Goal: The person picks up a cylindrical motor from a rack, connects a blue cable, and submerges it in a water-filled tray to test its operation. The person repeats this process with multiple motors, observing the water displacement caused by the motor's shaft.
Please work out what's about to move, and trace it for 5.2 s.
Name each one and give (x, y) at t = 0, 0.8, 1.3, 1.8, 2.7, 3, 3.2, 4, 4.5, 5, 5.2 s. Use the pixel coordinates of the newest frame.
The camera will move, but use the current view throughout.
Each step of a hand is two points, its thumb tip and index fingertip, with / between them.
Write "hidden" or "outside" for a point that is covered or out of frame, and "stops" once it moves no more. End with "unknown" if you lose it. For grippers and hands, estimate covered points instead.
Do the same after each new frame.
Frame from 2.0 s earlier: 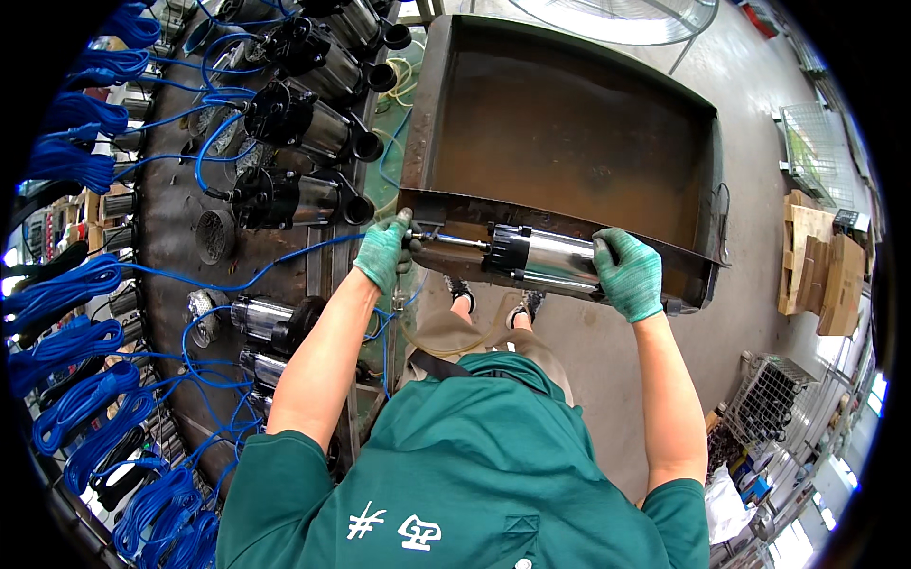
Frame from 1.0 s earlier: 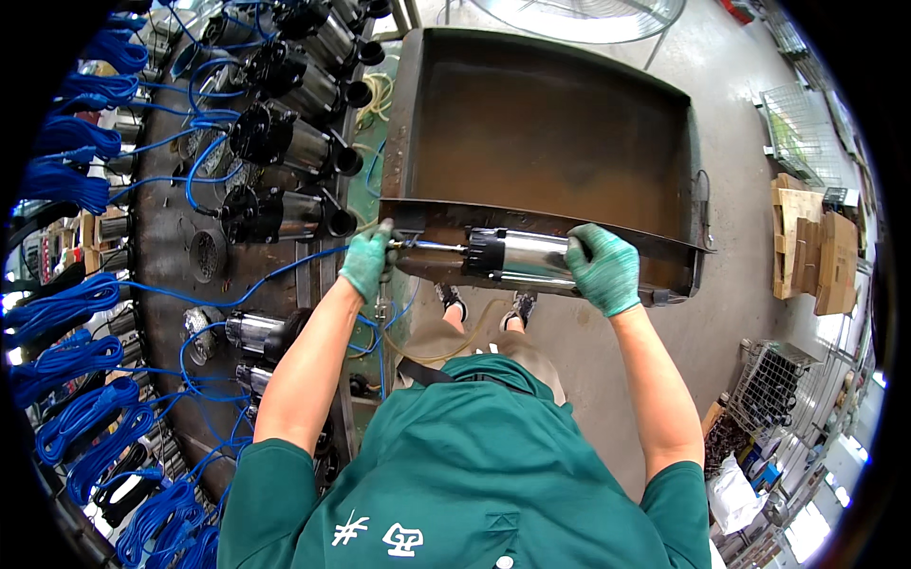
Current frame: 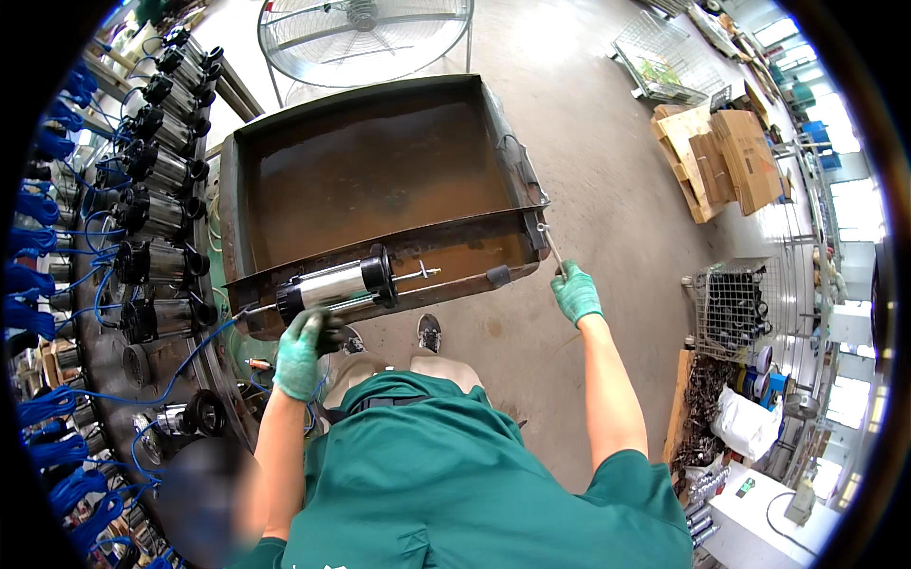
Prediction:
steel cylindrical motor with black ends and blue cable: (335, 287) (324, 290) (368, 228) (368, 199) (346, 211) stops
metal air nozzle on thin hose: (552, 246) (535, 219) stops
thin metal valve stem with brass tip: (259, 309) (259, 309) (278, 238) (307, 215) (286, 227) (289, 230) stops
metal T-handle screw: (419, 273) hidden hidden hidden hidden (407, 203) stops
left hand: (316, 318)/(329, 312) (247, 334)/(237, 325) (244, 338)/(240, 330) (276, 253)/(278, 245) (275, 252)/(272, 260) (274, 250)/(270, 258) (272, 251)/(268, 259) stops
right hand: (558, 276)/(560, 268) (377, 280)/(376, 266) (462, 198)/(450, 198) (408, 176)/(412, 166) (395, 202)/(395, 191) (476, 190)/(480, 186) (478, 187)/(489, 192) (473, 189)/(486, 200) (468, 192)/(480, 204) stops

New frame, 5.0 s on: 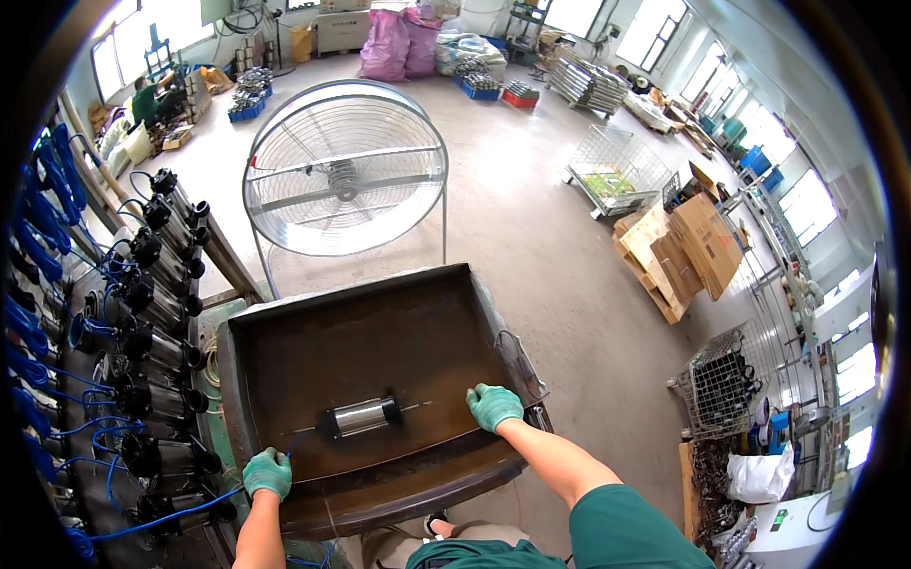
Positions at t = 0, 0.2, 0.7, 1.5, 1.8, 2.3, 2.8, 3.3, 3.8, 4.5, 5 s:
steel cylindrical motor with black ends and blue cable: (359, 417) (359, 417) (359, 417) (359, 417) (359, 417) (359, 417) (359, 417) (359, 417) (376, 411) (363, 416) (360, 424)
metal T-handle screw: (416, 407) (416, 407) (416, 407) (416, 407) (416, 407) (416, 407) (416, 407) (416, 407) (419, 403) (405, 416) (403, 423)
left hand: (281, 455)/(277, 461) (279, 454)/(275, 460) (280, 454)/(276, 460) (280, 452)/(275, 458) (280, 453)/(275, 459) (281, 452)/(276, 459) (281, 453)/(276, 459) (306, 442)/(304, 433) (386, 402)/(379, 402) (362, 421)/(351, 422) (358, 429)/(349, 428)

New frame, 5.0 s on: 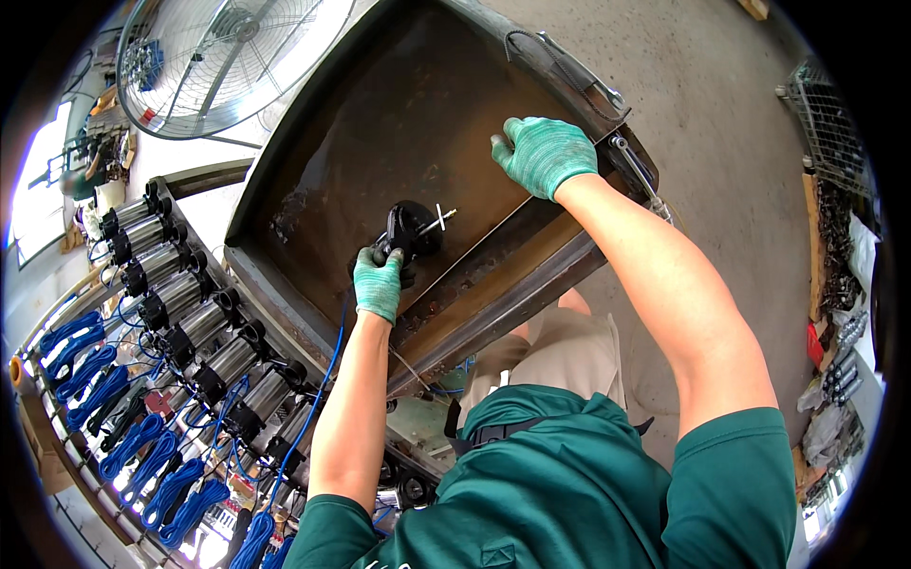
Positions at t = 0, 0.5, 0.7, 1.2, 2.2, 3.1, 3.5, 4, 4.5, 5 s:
steel cylindrical motor with black ends and blue cable: (401, 239) (402, 239) (401, 239) (402, 239) (361, 328) (423, 353) (434, 344) stops
thin metal valve stem with brass tip: (357, 274) (357, 274) (357, 274) (357, 274) (357, 274) (357, 274) (391, 330) (412, 316) (413, 319) (417, 309)
metal T-handle screw: (440, 219) (441, 220) (441, 220) (442, 220) (423, 292) (515, 283) hidden hidden hidden hidden
left hand: (399, 250)/(389, 253) (401, 251)/(390, 255) (401, 251)/(389, 256) (403, 250)/(388, 258) (378, 343)/(357, 346) (489, 343)/(461, 337) (379, 388)/(357, 375) (378, 381)/(364, 368) (388, 391)/(359, 376) (370, 357)/(380, 356)
right hand: (500, 140)/(520, 141) (501, 139)/(521, 141) (501, 139)/(521, 141) (500, 138)/(522, 140) (443, 286)/(438, 270) (520, 286)/(512, 274) (492, 315)/(473, 276) (457, 314)/(443, 304) stops

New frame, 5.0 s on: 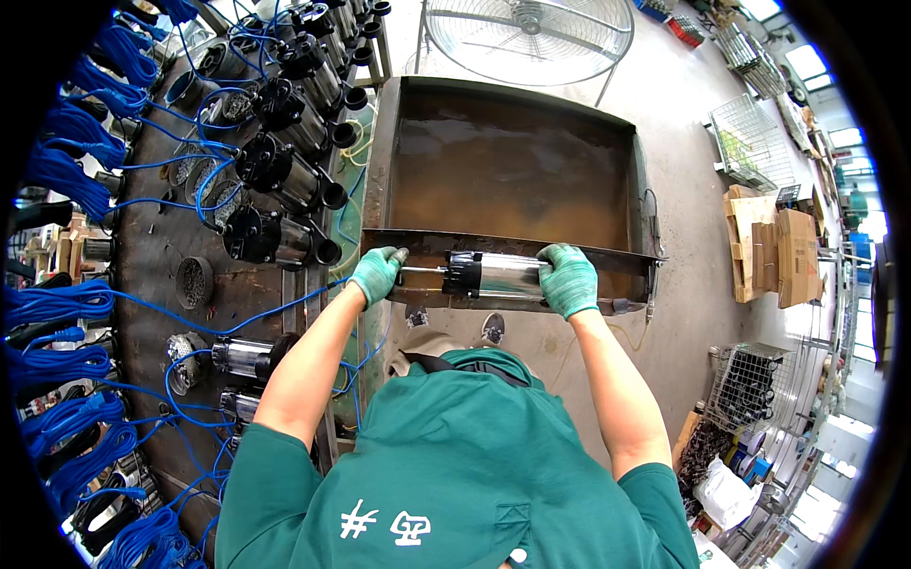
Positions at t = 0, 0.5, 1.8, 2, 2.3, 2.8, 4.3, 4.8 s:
thin metal valve stem with brass tip: (420, 269) (421, 269) (420, 268) (418, 270) (419, 269) (416, 269) (385, 246) (385, 246)
left hand: (407, 251)/(403, 261) (399, 287)/(407, 262) (401, 284)/(405, 260) (404, 262)/(405, 267) (405, 260)/(408, 255) (392, 260)/(396, 263) (457, 293)/(450, 254) (457, 294)/(451, 254)
right hand: (547, 263)/(544, 256) (542, 268)/(541, 260) (543, 264)/(541, 259) (543, 265)/(541, 258) (543, 265)/(542, 257) (543, 264)/(541, 257) (568, 297)/(574, 290) (568, 280)/(568, 298)

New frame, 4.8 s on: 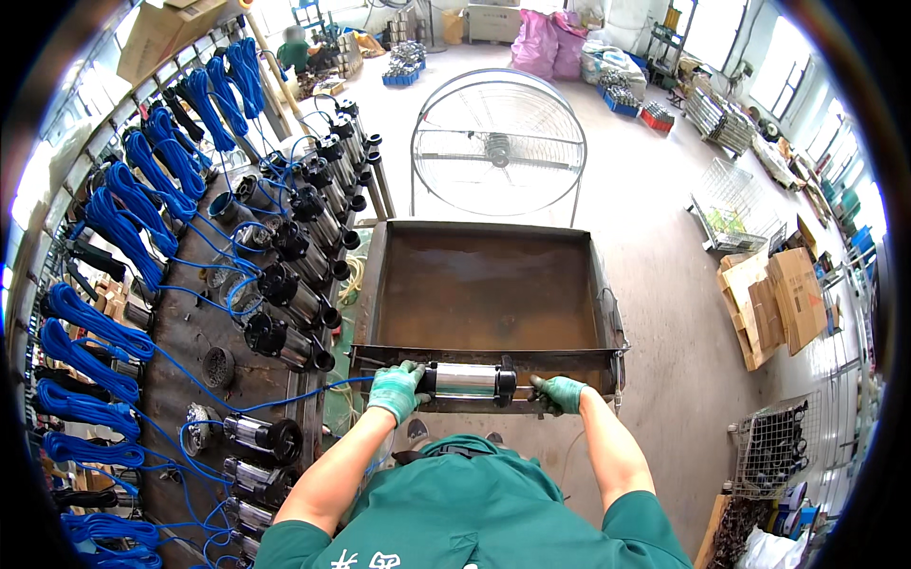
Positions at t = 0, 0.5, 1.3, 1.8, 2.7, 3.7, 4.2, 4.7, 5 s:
steel cylindrical motor with black ends and blue cable: (464, 381) (464, 381) (464, 380) (462, 378) (460, 379) (465, 381) (484, 378) (542, 375) (542, 374)
metal T-handle screw: (527, 388) (528, 388) (528, 386) (524, 386) (613, 373) hidden hidden hidden hidden
left hand: (427, 399)/(421, 366) (427, 398)/(420, 365) (426, 398)/(420, 363) (421, 398)/(418, 364) (391, 390)/(378, 354) (336, 395)/(332, 384) (336, 379)/(339, 382) (445, 374)/(447, 372) (448, 386)/(450, 386)
right hand: (530, 383)/(533, 400) (537, 385)/(528, 381) (536, 376)/(535, 393) (532, 394)/(522, 378) (615, 381)/(620, 377) (504, 375)/(507, 364) (537, 373)/(536, 362) (568, 378)/(570, 373) (568, 378)/(570, 372)

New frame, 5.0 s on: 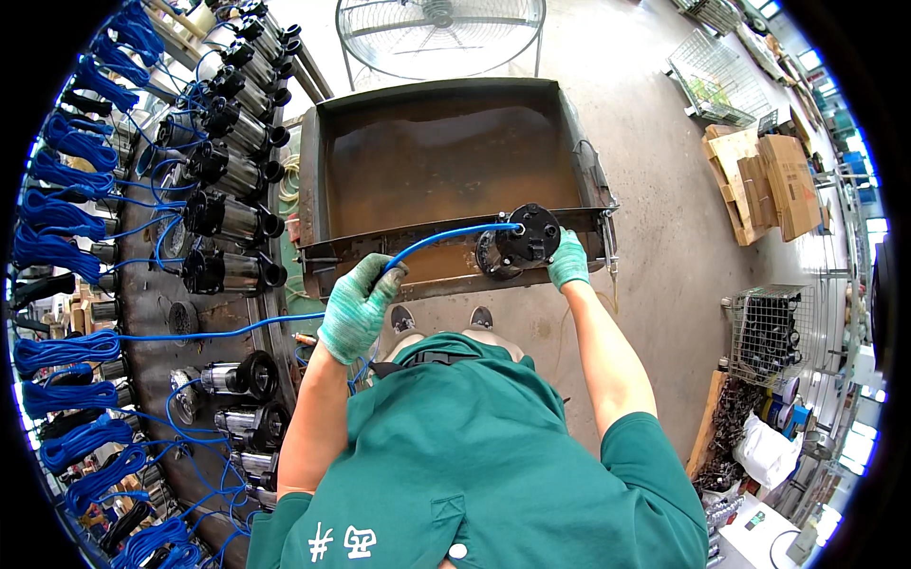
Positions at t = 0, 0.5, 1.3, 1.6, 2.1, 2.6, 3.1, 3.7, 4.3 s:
steel cylindrical motor with black ends and blue cable: (520, 242) (522, 242) (453, 256) (509, 245) (513, 244) (439, 256) (295, 307) (239, 314) (228, 323)
left hand: (401, 275)/(405, 274) (390, 267)/(395, 278) (263, 273)/(283, 285) (354, 243)/(368, 264) (357, 246)/(370, 267) (285, 284)/(297, 290) (195, 314)/(201, 324) (184, 335)/(182, 336) (173, 253)/(201, 254)
right hand: (551, 244)/(552, 236) (551, 245)/(553, 233) (519, 238)/(524, 229) (541, 245)/(545, 242) (544, 245)/(545, 243) (503, 240)/(498, 219) (304, 301)/(315, 279) (234, 319)/(243, 300) (431, 269)/(433, 270)

